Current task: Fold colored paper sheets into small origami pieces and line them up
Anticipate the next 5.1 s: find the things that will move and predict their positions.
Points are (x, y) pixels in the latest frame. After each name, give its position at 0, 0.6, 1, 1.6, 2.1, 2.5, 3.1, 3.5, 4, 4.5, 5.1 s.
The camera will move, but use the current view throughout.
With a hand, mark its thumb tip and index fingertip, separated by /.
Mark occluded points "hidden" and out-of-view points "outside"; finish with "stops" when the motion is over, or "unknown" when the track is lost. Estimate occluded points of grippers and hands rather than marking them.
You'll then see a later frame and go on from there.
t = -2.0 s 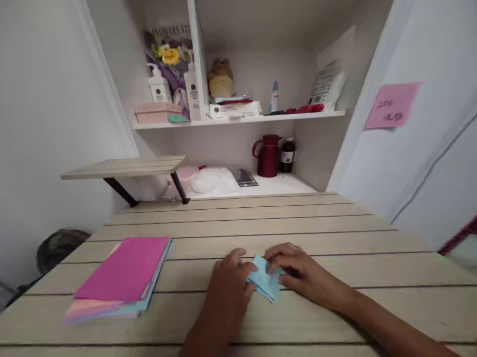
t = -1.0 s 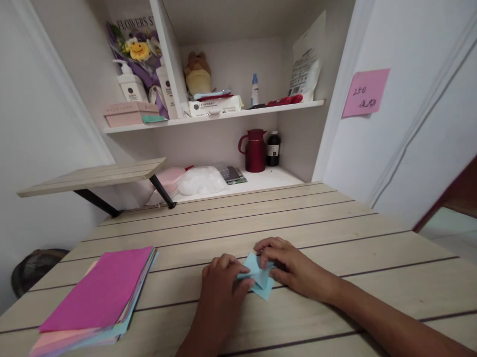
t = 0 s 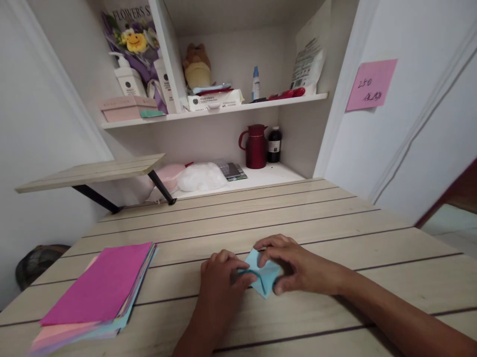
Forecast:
light blue folded origami paper: (261, 273) (258, 270) (259, 268) (259, 269) (260, 268) (259, 269) (258, 267) (258, 267) (265, 265) stops
left hand: (253, 276)/(252, 270) (248, 273)/(251, 269) (245, 263)/(247, 270) (245, 262)/(248, 271) (252, 264)/(246, 270) (248, 262)/(245, 270) (243, 265)/(243, 265) (244, 267)/(247, 244) (247, 267)/(260, 258) (245, 269)/(253, 245) (247, 271)/(254, 256)
right hand: (275, 297)/(262, 271) (267, 261)/(259, 264) (268, 274)/(259, 263) (265, 261)/(265, 264) (258, 245)/(261, 261) (260, 261)/(261, 260) (262, 252)/(265, 254) (266, 254)/(258, 245) (276, 251)/(263, 243) (275, 258)/(266, 239) (276, 261)/(263, 254)

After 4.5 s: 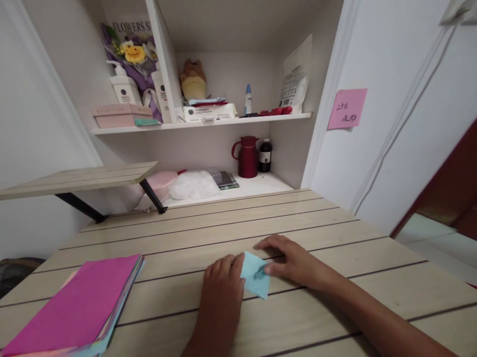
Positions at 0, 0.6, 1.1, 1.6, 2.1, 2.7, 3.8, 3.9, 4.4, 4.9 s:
light blue folded origami paper: (255, 275) (253, 276) (253, 274) (251, 275) (255, 274) (254, 275) (251, 296) (249, 287) (246, 275) (243, 267)
left hand: (236, 281)/(244, 256) (238, 284)/(246, 267) (241, 279)/(246, 281) (232, 276)/(235, 273) (232, 289)/(252, 265) (230, 293)/(250, 275) (233, 283)/(234, 281) (231, 277)/(232, 277) (233, 268)/(229, 270) (230, 265)/(229, 270)
right hand: (266, 269)/(258, 250) (267, 273)/(255, 266) (258, 260)/(261, 266) (252, 257)/(255, 260) (264, 252)/(257, 247) (261, 263)/(254, 250) (249, 266)/(244, 252) (252, 255)/(247, 245) (246, 269)/(247, 265) (252, 255)/(242, 244)

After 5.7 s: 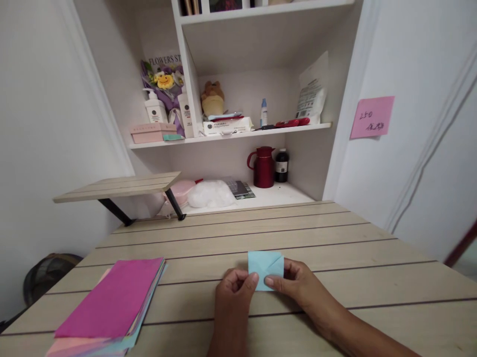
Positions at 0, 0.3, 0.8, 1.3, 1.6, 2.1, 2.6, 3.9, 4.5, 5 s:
light blue folded origami paper: (265, 270) (262, 274) (263, 287) (270, 299) (269, 300) (268, 296) (267, 297) (260, 293) (263, 291) (259, 295)
left hand: (258, 275)/(254, 283) (249, 279)/(246, 263) (247, 276)/(257, 283) (259, 308)/(266, 304) (254, 306)/(265, 303) (252, 295)/(258, 302) (251, 292)/(257, 301) (251, 298)/(250, 300) (251, 299)/(263, 286) (254, 301)/(261, 281)
right hand: (265, 280)/(262, 277) (266, 281)/(275, 290) (275, 281)/(266, 286) (289, 297)/(273, 296) (282, 313)/(270, 298) (283, 336)/(264, 288) (280, 326)/(264, 290) (266, 287)/(274, 292) (272, 280)/(271, 280) (275, 301)/(262, 298)

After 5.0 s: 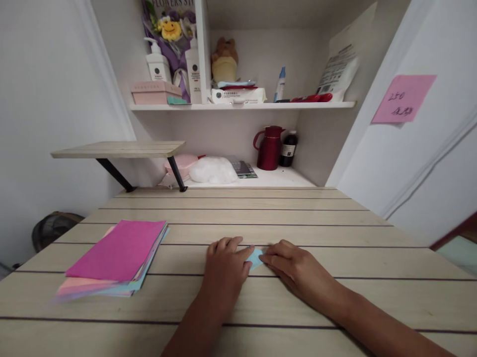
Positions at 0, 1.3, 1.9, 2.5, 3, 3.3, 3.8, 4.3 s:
light blue folded origami paper: (255, 259) (245, 238) (250, 234) (253, 239) (259, 242) (264, 248) (258, 252) (258, 256)
left hand: (249, 263)/(257, 248) (242, 250)/(244, 244) (243, 233)/(241, 244) (247, 235)/(246, 247) (251, 239)/(249, 249) (257, 243)/(256, 249) (241, 233)/(256, 244) (253, 243)/(256, 243)
right hand: (269, 265)/(257, 262) (253, 238)/(253, 247) (253, 234)/(256, 247) (264, 243)/(254, 226) (260, 247)/(255, 235) (261, 247)/(261, 245) (267, 246)/(260, 251) (272, 249)/(253, 247)

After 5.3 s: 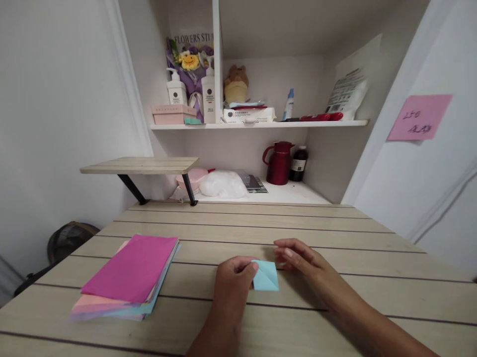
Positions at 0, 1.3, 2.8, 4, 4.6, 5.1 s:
light blue folded origami paper: (265, 276) (272, 301) (272, 296) (272, 297) (270, 292) (272, 291)
left hand: (260, 264)/(260, 262) (238, 304)/(254, 295) (267, 308)/(270, 301) (261, 291)/(261, 295) (257, 297)/(267, 279) (265, 302)/(269, 281)
right hand: (285, 251)/(276, 246) (275, 291)/(275, 290) (280, 306)/(279, 300) (272, 284)/(281, 285) (274, 283)/(281, 279) (276, 280)/(281, 277)

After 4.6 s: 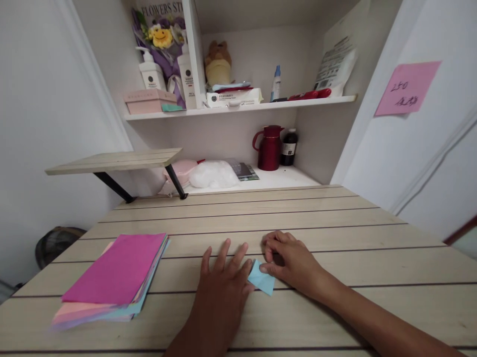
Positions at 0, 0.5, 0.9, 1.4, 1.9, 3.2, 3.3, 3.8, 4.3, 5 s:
left hand: (248, 283)/(257, 265) (255, 288)/(259, 267) (257, 287)/(258, 267) (257, 288)/(256, 266) (256, 289)/(258, 266) (243, 281)/(245, 266) (246, 285)/(241, 260) (243, 281)/(233, 255) (241, 281)/(249, 280) (248, 278)/(254, 276)
right hand: (264, 269)/(271, 263) (266, 265)/(271, 262) (269, 260)/(259, 256) (266, 293)/(255, 274) (273, 315)/(253, 268) (262, 270)/(264, 267) (260, 273)/(264, 272) (256, 275)/(259, 279) (259, 279)/(261, 273) (256, 274)/(253, 262)

